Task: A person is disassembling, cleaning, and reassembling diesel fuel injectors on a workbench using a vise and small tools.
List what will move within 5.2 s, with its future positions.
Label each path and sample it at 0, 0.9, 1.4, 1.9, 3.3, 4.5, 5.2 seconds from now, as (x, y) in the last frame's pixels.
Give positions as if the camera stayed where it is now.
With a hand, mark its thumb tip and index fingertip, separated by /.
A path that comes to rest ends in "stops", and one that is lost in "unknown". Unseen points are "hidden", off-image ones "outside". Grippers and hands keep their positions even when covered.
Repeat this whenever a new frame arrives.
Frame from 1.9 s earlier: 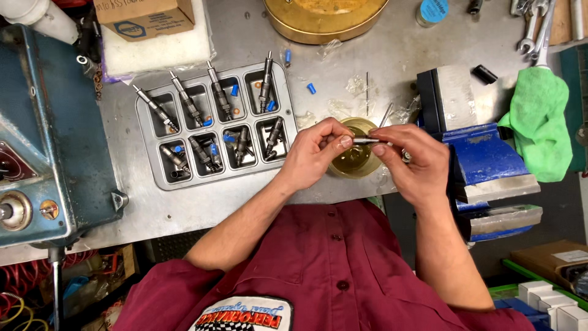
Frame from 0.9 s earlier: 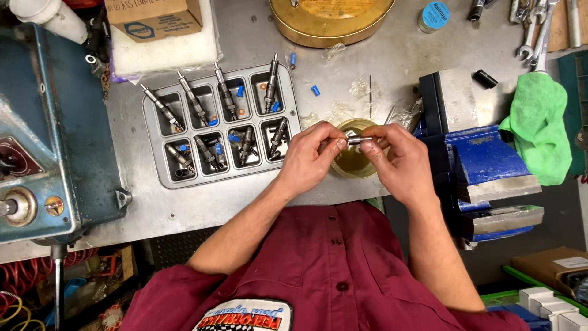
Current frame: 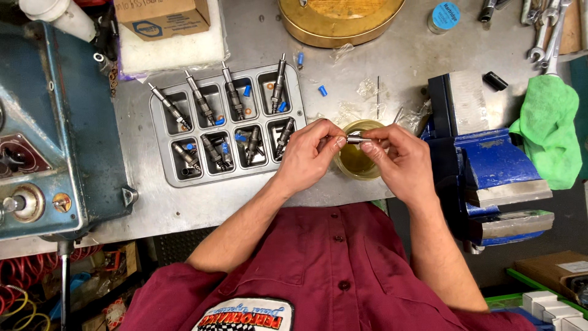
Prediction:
small steel injector nozzle: (358, 140) (345, 150) (487, 138) stops
dark steel injector body: (187, 156) (187, 156) (187, 156) (187, 156) (171, 156) (507, 216) (491, 210)
steel vise handle bar: hidden hidden (446, 225) hidden hidden (462, 242) (412, 239)
left hand: (344, 137)/(342, 140) (332, 147)/(339, 141) (345, 159)/(353, 150) (288, 170)/(292, 168) (181, 160)/(169, 159) (504, 220)/(513, 206) (496, 221)/(497, 199)
right hand: (363, 142)/(366, 138) (348, 160)/(352, 153) (503, 139)/(498, 129) (380, 156)/(379, 151) (262, 177)/(258, 161) (474, 265)/(470, 262) (395, 256)/(389, 230)

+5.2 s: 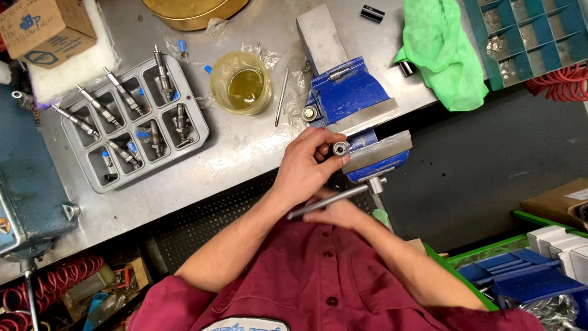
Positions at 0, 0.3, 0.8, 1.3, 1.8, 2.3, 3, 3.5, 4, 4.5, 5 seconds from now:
dark steel injector body: (337, 149) (340, 148) (336, 155) (341, 151) (340, 150) (344, 150) (341, 151) (338, 152) (345, 153) (349, 147) (349, 151)
steel vise handle bar: (333, 200) (430, 181) (376, 201) (379, 186) (376, 179) (380, 178) (377, 178) (374, 180) (368, 181) (351, 190) (348, 194)
left hand: (347, 160)/(343, 137) (347, 158)/(345, 144) (343, 168)/(342, 146) (341, 163)/(347, 144) (348, 169)/(354, 152) (352, 163)/(359, 149) (348, 163)/(356, 149) (343, 164)/(352, 151) (346, 168)/(352, 155) (349, 162)/(356, 146) (303, 176)/(310, 164)
right hand: (305, 218)/(302, 195) (447, 170)/(455, 164) (382, 174)/(384, 174) (397, 165)/(384, 159) (399, 158)/(378, 169) (393, 153)/(389, 176) (398, 154)/(386, 167) (388, 159)/(381, 162) (380, 172)/(354, 183) (353, 183)/(338, 194) (309, 201)/(316, 196)

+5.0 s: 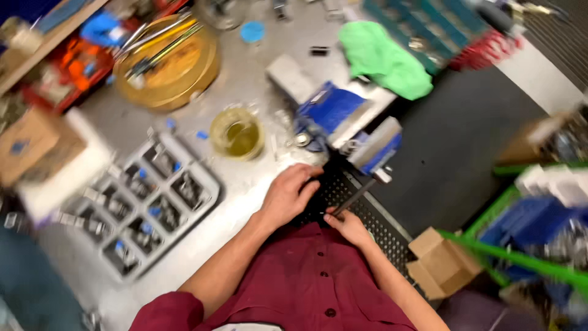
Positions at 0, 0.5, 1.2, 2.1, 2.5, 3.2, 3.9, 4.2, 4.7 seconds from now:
thin metal pin: hidden hidden hidden hidden hidden (177, 216) (123, 254) (115, 257) (100, 262)
left hand: (319, 182)/(322, 169) (223, 262)/(224, 258) (119, 260)/(115, 261) (187, 203)/(176, 187) (111, 260)/(111, 257) (111, 257)/(112, 268) (121, 259)/(114, 255) (115, 260)/(113, 258) (90, 268)/(91, 265)
right hand: (323, 217)/(327, 211) (243, 243)/(240, 241) (208, 227)/(210, 222) (209, 171)/(206, 168) (231, 134)/(241, 132) (181, 214)/(180, 213) (128, 258)/(134, 253) (140, 246)/(141, 244) (104, 262)/(107, 259)

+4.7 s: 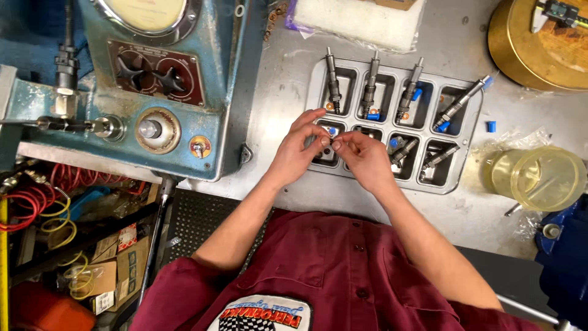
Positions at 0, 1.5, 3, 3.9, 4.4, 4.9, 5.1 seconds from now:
thin metal pin: (331, 141) (345, 142) (376, 143) (376, 151) stops
left hand: (328, 141)/(328, 138) (336, 137)/(336, 137) (334, 133)/(335, 127) (333, 135)/(331, 132) (331, 134)/(330, 132) (331, 130)/(332, 129) (334, 132)/(336, 132)
right hand: (337, 147)/(337, 143) (347, 145)/(350, 139) (379, 145)/(382, 142) (379, 155)/(382, 152) stops

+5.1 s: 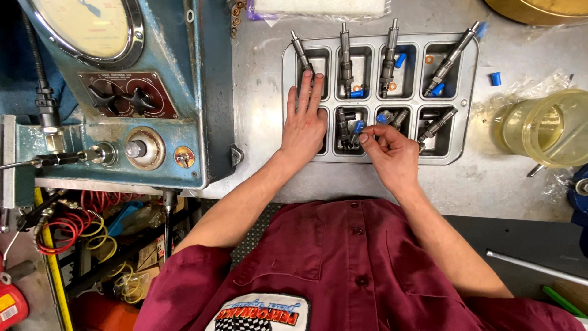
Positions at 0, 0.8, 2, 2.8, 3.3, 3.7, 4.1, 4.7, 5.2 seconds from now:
thin metal pin: (359, 133) (338, 157) outside outside outside outside outside outside outside
small dark coil spring: hidden (333, 157) outside outside outside hidden hidden hidden hidden
left hand: (316, 118)/(318, 117) (331, 161)/(332, 159) outside outside outside outside outside outside outside
right hand: (363, 136)/(366, 134) (341, 161)/(343, 153) outside outside outside outside outside outside outside

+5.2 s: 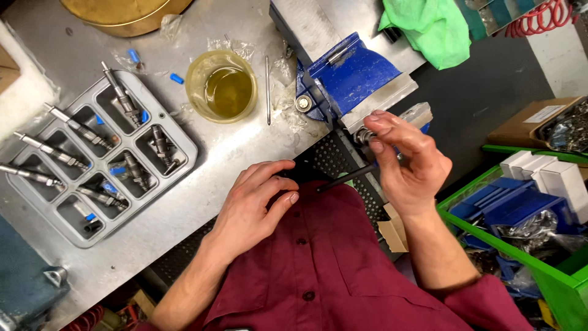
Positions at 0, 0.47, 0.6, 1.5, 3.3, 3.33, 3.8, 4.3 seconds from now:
left hand: (296, 195)/(297, 188) (260, 205)/(263, 200) (243, 209)/(247, 205) (192, 216)/(196, 211) (28, 232)/(9, 221) (36, 225)/(20, 214) (262, 162)/(265, 152) (245, 109)/(240, 112)
right hand: (368, 136)/(379, 137) (384, 159)/(399, 144) (382, 157)/(384, 141) (400, 131)/(413, 136) (357, 202)/(347, 186) (357, 202)/(347, 186) (420, 32)/(415, 2) outside

